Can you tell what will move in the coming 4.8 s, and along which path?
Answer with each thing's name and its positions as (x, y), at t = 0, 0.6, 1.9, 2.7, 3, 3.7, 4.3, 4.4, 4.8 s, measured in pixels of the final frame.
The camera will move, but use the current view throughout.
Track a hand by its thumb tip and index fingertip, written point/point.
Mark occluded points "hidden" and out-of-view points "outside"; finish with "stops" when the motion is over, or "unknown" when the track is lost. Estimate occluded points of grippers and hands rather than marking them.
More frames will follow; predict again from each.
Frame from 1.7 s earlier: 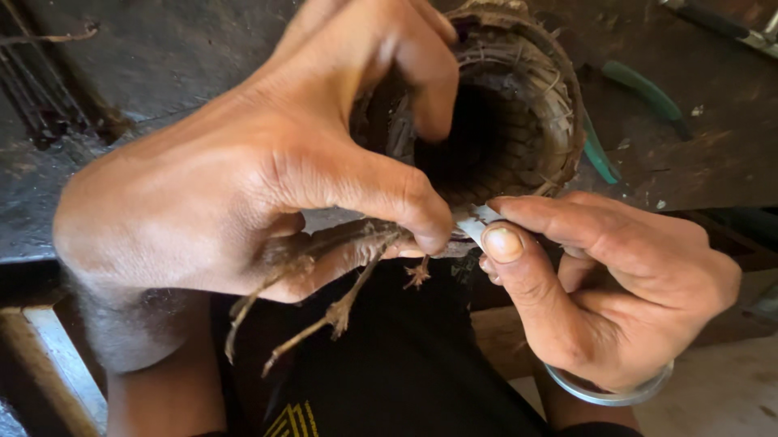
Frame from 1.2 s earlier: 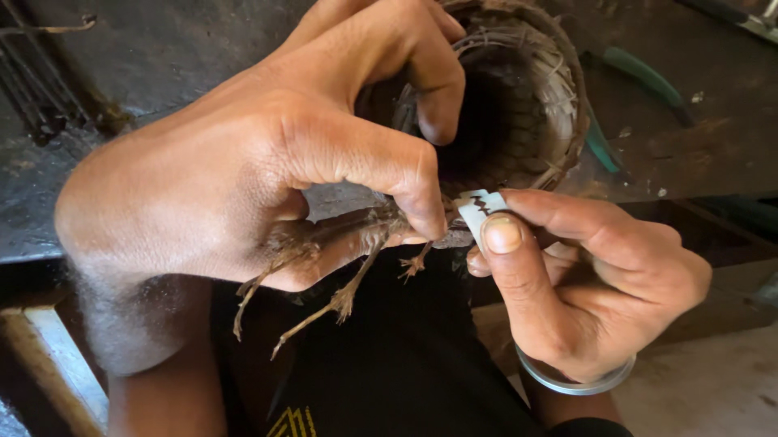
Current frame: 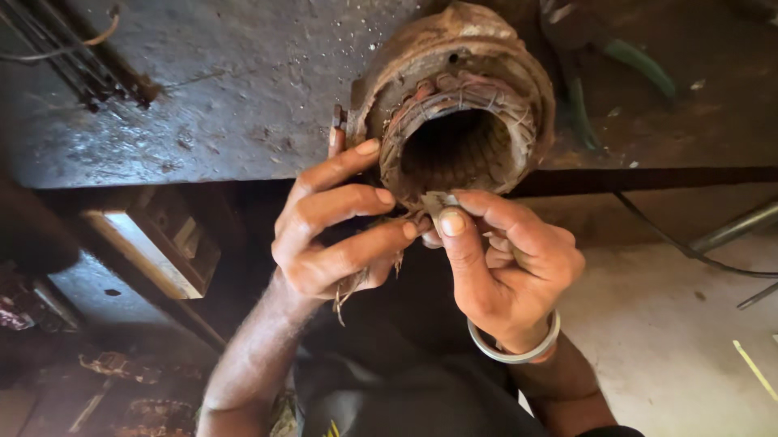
razor blade: (439, 205) (442, 220) (389, 306) hidden hidden hidden hidden hidden hidden
bunch of brown stator lead wires: (371, 261) (365, 272) (328, 294) (328, 310) (334, 309) (326, 313) stops
left hand: (414, 224)/(405, 229) (414, 233)/(406, 243) (369, 270)/(330, 272) (359, 284)/(313, 311) (365, 285)/(320, 311) (357, 291)/(313, 316) (358, 293)/(316, 313) (356, 293)/(314, 313) (357, 288)/(314, 306)
right hand: (452, 214)/(457, 194) (454, 231)/(457, 212) (401, 301)/(391, 301) (386, 304)/(382, 309) (391, 298)/(388, 306) (386, 296)/(378, 313) (381, 298)/(374, 314) (378, 301)/(374, 317) (380, 291)/(379, 306)

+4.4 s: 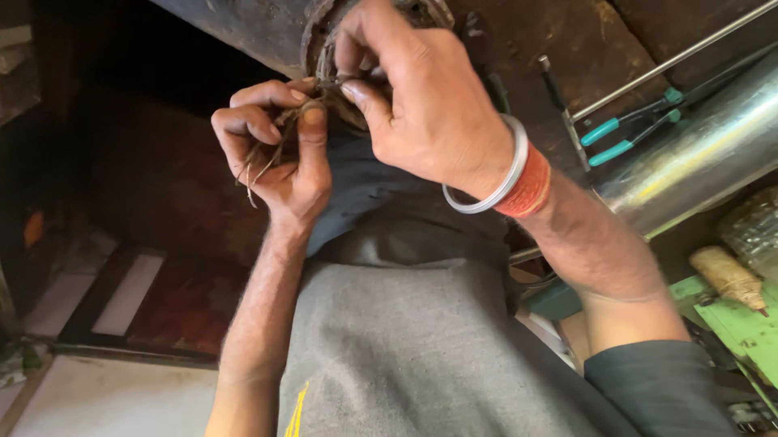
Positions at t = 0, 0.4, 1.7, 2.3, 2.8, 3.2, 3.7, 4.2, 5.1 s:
razor blade: hidden hidden hidden (365, 62) (328, 85) (320, 82) (320, 87) (311, 88) (307, 87)
bunch of brown stator lead wires: (282, 127) (286, 121) (254, 124) (267, 120) (264, 114) (253, 125) (261, 127) hidden hidden
left hand: (320, 109)/(270, 126) (323, 102)/(272, 118) (305, 108)/(249, 104) (308, 100)/(307, 79) (307, 95)/(303, 66) (303, 80)/(296, 55) (307, 77)/(290, 40) (297, 78)/(280, 41) (300, 77)/(283, 36)
right hand: (352, 82)/(358, 53) (355, 77)/(365, 42) (316, 112)/(297, 98) (379, 71)/(372, 54) (344, 88)/(342, 72) (334, 89)/(331, 69) (331, 90)/(328, 71) (324, 92)/(320, 79) (321, 89)/(317, 76)

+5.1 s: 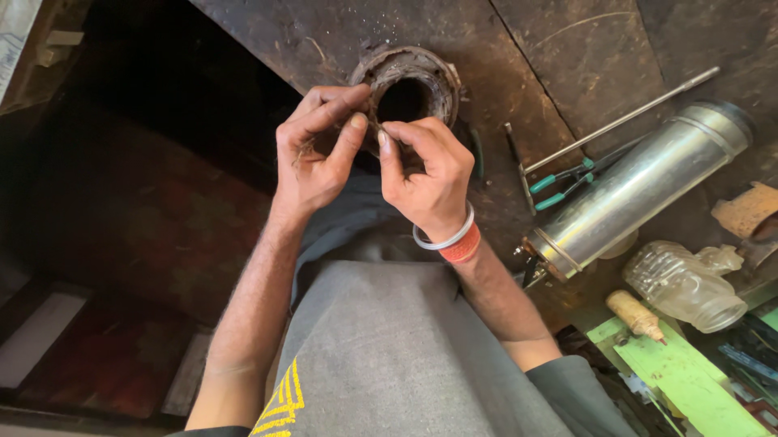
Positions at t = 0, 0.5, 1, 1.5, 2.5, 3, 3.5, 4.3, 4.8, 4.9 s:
razor blade: (377, 129) (379, 120) (380, 121) (382, 120) (388, 117) (386, 120) (398, 115) (534, 88) (524, 72) (524, 72)
bunch of brown stator lead wires: hidden (320, 134) (320, 133) (323, 130) (326, 127) (322, 126) (325, 122) (336, 108) (326, 104) (328, 109)
left hand: (363, 120)/(365, 90) (366, 113)/(368, 81) (364, 114)/(368, 82) (368, 111)/(375, 80) (371, 106)/(382, 74) (368, 105)/(379, 73) (372, 103)/(382, 72) (373, 101)/(381, 72) (365, 94)/(363, 83) (368, 97)/(366, 86)
right hand: (385, 133)/(389, 123) (389, 125)/(392, 117) (389, 127)/(392, 119) (392, 123)/(396, 116) (397, 119)/(401, 117) (393, 120)/(397, 117) (402, 118)/(403, 117) (524, 86)/(529, 76) (482, 88)/(497, 75) (421, 118)/(433, 97)

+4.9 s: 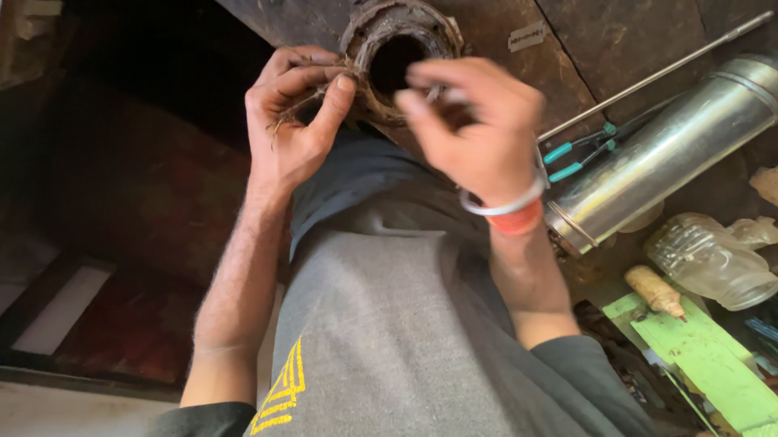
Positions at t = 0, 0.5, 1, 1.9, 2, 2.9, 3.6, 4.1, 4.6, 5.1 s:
bunch of brown stator lead wires: (309, 97) (322, 96) (323, 97) (319, 109) (319, 106) (316, 85) (304, 82) (313, 80) stops
left hand: (351, 80)/(348, 69) (354, 85)/(347, 83) (358, 84)/(350, 80) (360, 94)/(350, 79) (359, 93)/(351, 78) (359, 87)/(351, 72) (347, 77)/(334, 65) (350, 69)/(339, 60) (354, 69)/(344, 60) (345, 79)/(328, 62)
right hand: (411, 98)/(423, 74) (378, 91)/(380, 71) (382, 77)/(395, 73) (383, 87)/(377, 76) (386, 80)/(381, 72) (389, 72)/(392, 67) (361, 99)/(355, 67) (380, 65)/(384, 58) (382, 77)/(391, 72) (390, 71)/(394, 63)

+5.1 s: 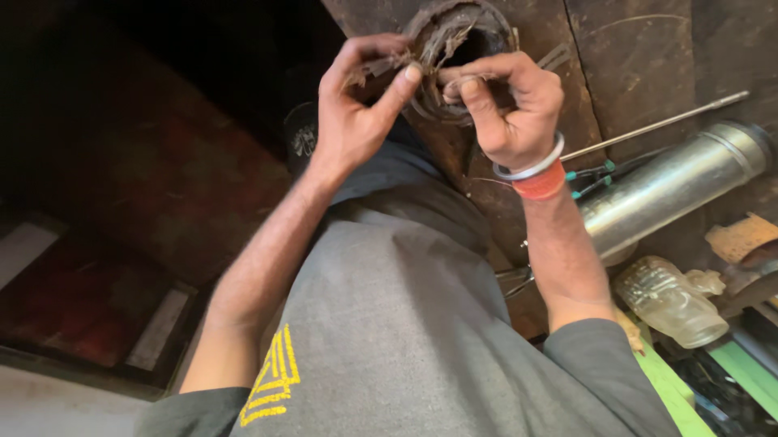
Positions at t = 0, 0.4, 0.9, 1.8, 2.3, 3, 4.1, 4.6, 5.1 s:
razor blade: (553, 58) (553, 58) (553, 58) (525, 78) (507, 90) (432, 89) (422, 81) (424, 85) (540, 87)
bunch of brown stator lead wires: (379, 67) (341, 62) (359, 38) (374, 42) (371, 42) (376, 57) (375, 66) (379, 65) (382, 56)
left hand: (411, 75)/(397, 56) (404, 95)/(396, 51) (396, 70)/(396, 56) (418, 89)/(419, 71) (417, 87)/(411, 69) (411, 87)/(416, 68) (404, 84)/(395, 75) (403, 80)/(395, 73) (416, 100)/(408, 89)
right hand: (463, 75)/(465, 68) (565, 44)/(575, 45) (560, 61)/(578, 42) (527, 64)/(541, 45) (510, 99)/(527, 73) (437, 86)/(437, 74) (429, 78)/(432, 71) (433, 85)/(435, 75) (549, 87)/(549, 77)

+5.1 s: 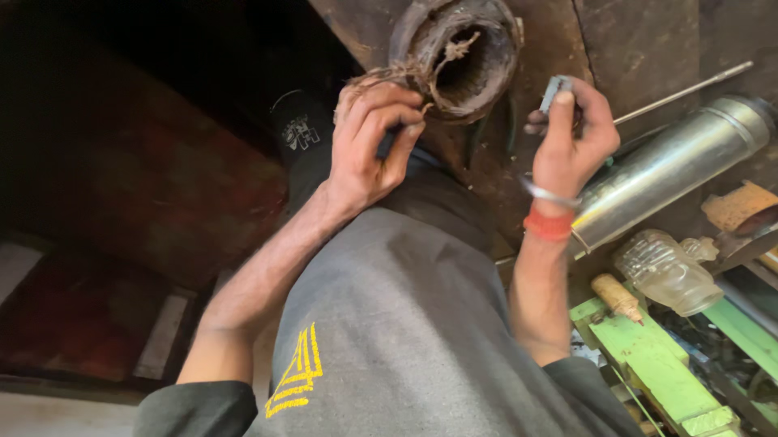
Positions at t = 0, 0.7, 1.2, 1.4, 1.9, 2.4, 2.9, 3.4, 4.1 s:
razor blade: (556, 95) (574, 61) (583, 64) (582, 60) (581, 63) (577, 61) (515, 84) (431, 114) (431, 110)
bunch of brown stator lead wires: (383, 75) (373, 71) (391, 68) (389, 67) (388, 70) (381, 66) (365, 70) (368, 72) (372, 69)
left hand: (421, 120)/(412, 112) (430, 122)/(421, 126) (434, 124)/(430, 122) (427, 113)/(417, 108) (428, 125)/(412, 125) (414, 126)/(410, 118) (402, 115)/(404, 103) (400, 123)/(402, 114) (400, 122)/(401, 115)
right hand: (566, 94)/(566, 82) (578, 63)/(583, 54) (583, 66)/(591, 58) (582, 63)/(595, 54) (580, 64)/(592, 56) (574, 64)/(589, 55) (481, 134)/(479, 130) (431, 119)/(437, 100) (434, 118)/(437, 104)

